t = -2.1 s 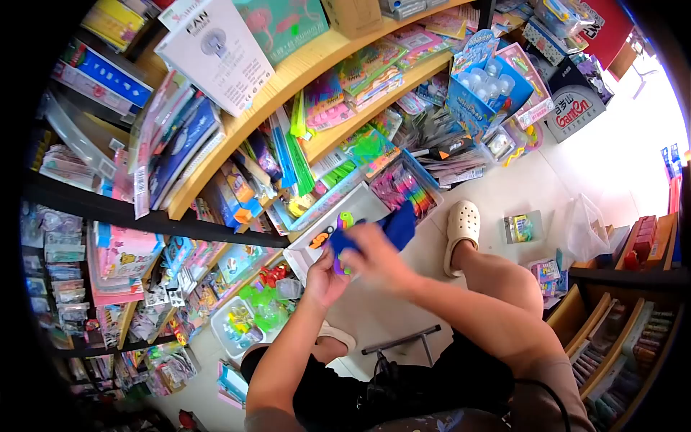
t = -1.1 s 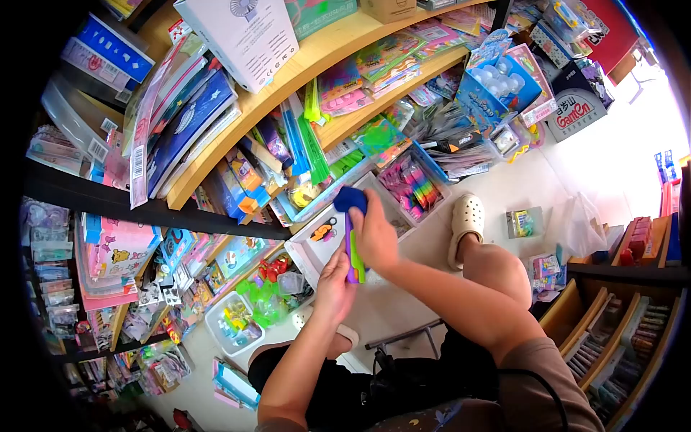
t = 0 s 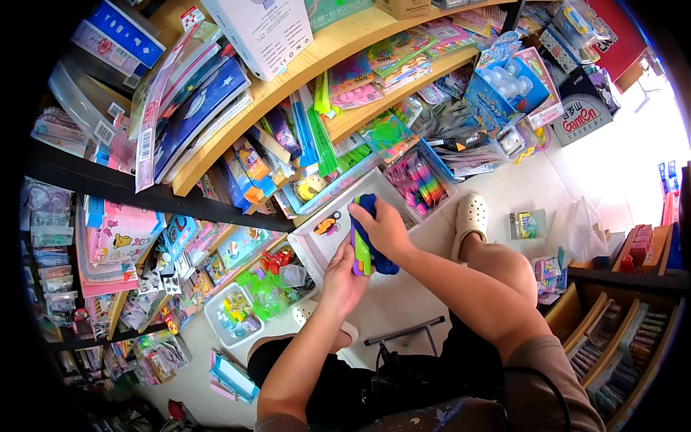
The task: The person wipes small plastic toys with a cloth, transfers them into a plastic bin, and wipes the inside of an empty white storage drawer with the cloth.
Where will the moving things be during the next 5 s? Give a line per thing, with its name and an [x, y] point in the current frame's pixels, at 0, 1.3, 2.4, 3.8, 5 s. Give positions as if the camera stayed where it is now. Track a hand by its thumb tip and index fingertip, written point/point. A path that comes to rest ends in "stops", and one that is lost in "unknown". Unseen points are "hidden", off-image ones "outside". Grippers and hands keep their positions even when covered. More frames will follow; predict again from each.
blue cloth: [374, 238] [367, 223] [358, 231] [385, 247] [332, 253]
green and purple toy knife: [361, 246] [345, 219] [338, 224] [304, 238] [325, 252]
left hand: [346, 243]/[356, 227] [336, 234]/[345, 217] [329, 236]/[335, 220] [280, 228]/[297, 204] [303, 229]/[326, 208]
right hand: [353, 207]/[368, 214] [341, 246]/[346, 203] [342, 240]/[358, 231] [320, 279]/[329, 240] [328, 249]/[333, 241]

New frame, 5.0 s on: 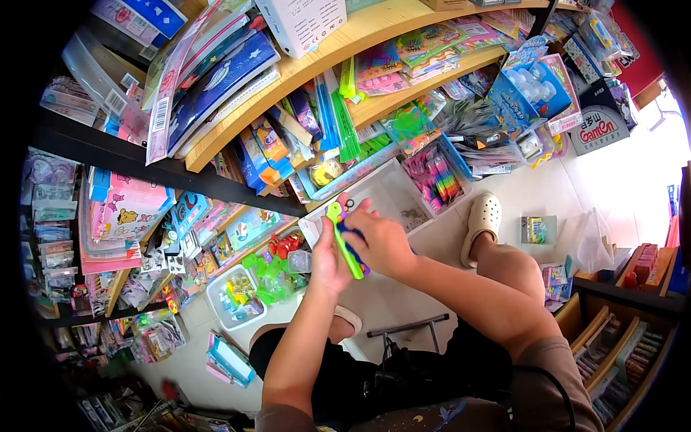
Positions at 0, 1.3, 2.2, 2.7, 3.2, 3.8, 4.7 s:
blue cloth: [351, 242] [360, 250] [360, 250] [362, 230] [355, 266] [370, 280] [379, 260]
green and purple toy knife: [343, 240] [341, 240] [341, 241] [336, 236] [336, 231] [334, 233] [355, 248]
left hand: [323, 215]/[348, 195] [320, 215]/[345, 196] [322, 215]/[346, 196] [314, 216]/[337, 198] [317, 209]/[338, 197] [310, 209]/[332, 193] [327, 215]/[362, 200]
right hand: [347, 238]/[353, 229] [349, 235]/[354, 227] [350, 232]/[355, 225] [344, 260]/[338, 255] [349, 265]/[345, 260] [356, 281]/[349, 276] [354, 241]/[350, 232]

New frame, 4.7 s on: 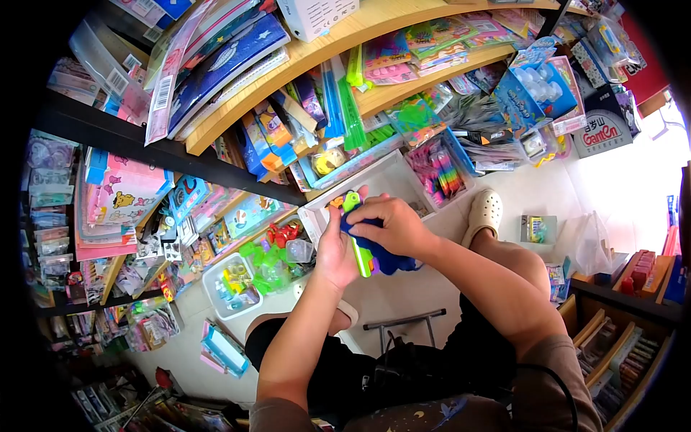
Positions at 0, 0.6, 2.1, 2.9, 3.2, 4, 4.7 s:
blue cloth: [382, 251] [368, 226] [415, 244] [458, 217] [456, 218] [379, 222] [386, 200]
green and purple toy knife: [357, 238] [356, 232] [255, 252] [273, 253] stops
orange and black toy knife with ring: [337, 201] [337, 201] [337, 201] [353, 190] [357, 200] [425, 197] [378, 207]
left hand: [331, 203]/[367, 189] [333, 204]/[357, 185] [276, 239]/[259, 238] [353, 210]/[341, 198] [357, 212]/[348, 207] [360, 197]/[393, 185] [356, 193]/[370, 180]
right hand: [357, 230]/[354, 221] [359, 209]/[368, 206] [397, 277]/[404, 268] [439, 253]/[446, 243] [441, 250]/[449, 241] [381, 239]/[390, 211] [392, 165]/[391, 167]

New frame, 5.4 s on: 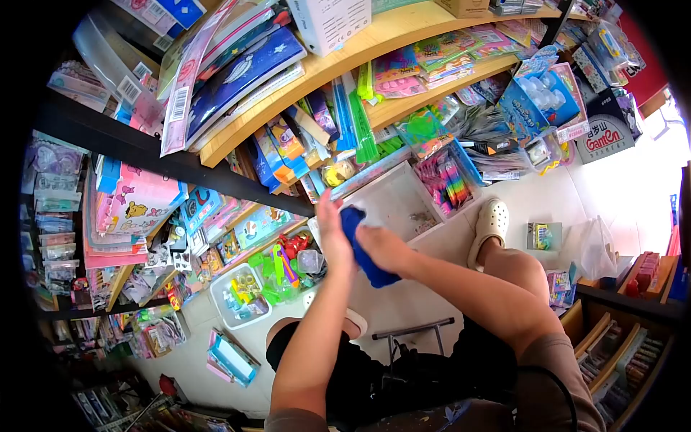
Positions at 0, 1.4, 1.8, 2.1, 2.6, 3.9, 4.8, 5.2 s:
blue cloth: [367, 251] [425, 256] [429, 269] [442, 259] [461, 248] [466, 240] [418, 221] [416, 214]
orange toy in clear wrapper: [361, 258] [361, 258] [361, 258] [361, 258] [365, 257] [363, 247] [382, 237] [398, 227]
left hand: [327, 205]/[328, 193] [287, 269]/[269, 259] [294, 264]/[279, 251] [332, 249]/[325, 233] [359, 255]/[360, 251] [363, 252]/[358, 249] [372, 222]/[401, 214] [390, 224]/[399, 217]
right hand: [353, 237]/[352, 244] [388, 311]/[381, 302] [408, 305]/[401, 296] [424, 306]/[416, 295] [444, 284]/[434, 277] [445, 274]/[441, 263] [400, 235]/[400, 221] [424, 178]/[412, 179]

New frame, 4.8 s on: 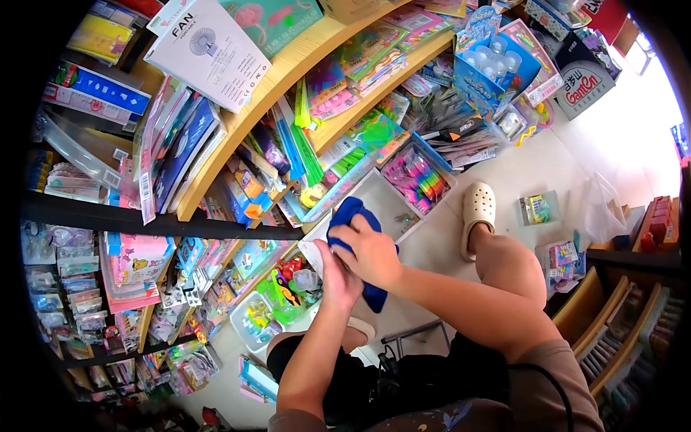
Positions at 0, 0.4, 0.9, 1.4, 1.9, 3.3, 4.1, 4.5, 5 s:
blue cloth: [354, 232] [364, 223] [330, 282] [343, 294] [354, 291] [398, 253] [380, 279] [395, 222] [362, 287]
orange toy in clear wrapper: [349, 247] [345, 239] [298, 258] [272, 288] [275, 288] stops
left hand: [317, 241]/[349, 227] [336, 239]/[346, 230] [307, 252]/[306, 251] [270, 285]/[275, 287] [277, 289]/[272, 293] [363, 243]/[358, 236] [335, 252]/[366, 248] [312, 235]/[337, 228] [350, 260]/[348, 266]
right hand: [338, 249]/[336, 236] [364, 188]/[354, 192] [308, 264]/[310, 254] [336, 293]/[329, 281] [350, 290]/[344, 277] [399, 260]/[392, 244] [362, 245]/[368, 233] [364, 234]/[365, 218] [344, 249]/[342, 259]

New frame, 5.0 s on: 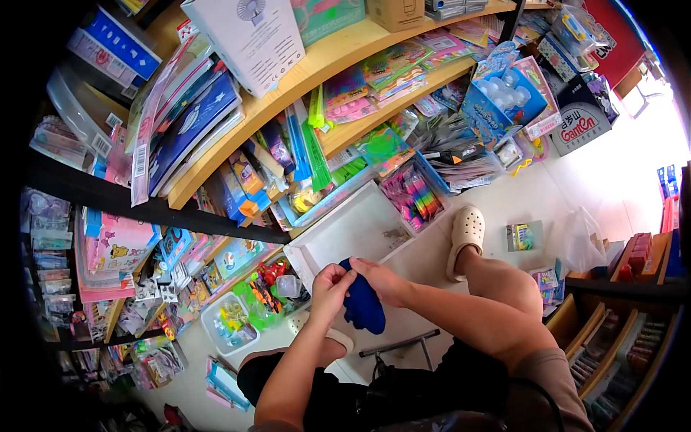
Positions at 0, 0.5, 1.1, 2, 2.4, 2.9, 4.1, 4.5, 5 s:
blue cloth: [363, 300] [386, 315] [377, 341] [373, 311] [364, 311] [370, 330] [349, 323] [361, 355] [338, 352]
clear keychain with pastel tag: [396, 234] [396, 234] [396, 234] [380, 240] [376, 247] [374, 249] [378, 330] [345, 322] [290, 303]
left hand: [352, 272]/[349, 278] [376, 312]/[378, 306] [389, 353]/[387, 345] [385, 343]/[384, 334] [388, 348]/[389, 337] [391, 347]/[392, 337] [325, 300]/[335, 300] [343, 322]/[351, 325] [385, 352]/[385, 348]
right hand: [349, 260]/[342, 270] [359, 274]/[363, 291] [402, 245]/[407, 244] [384, 235]/[384, 231] [379, 243]/[377, 232] [377, 238]/[376, 231] [376, 337]/[371, 326] [340, 328]/[342, 318] [282, 297]/[286, 296]

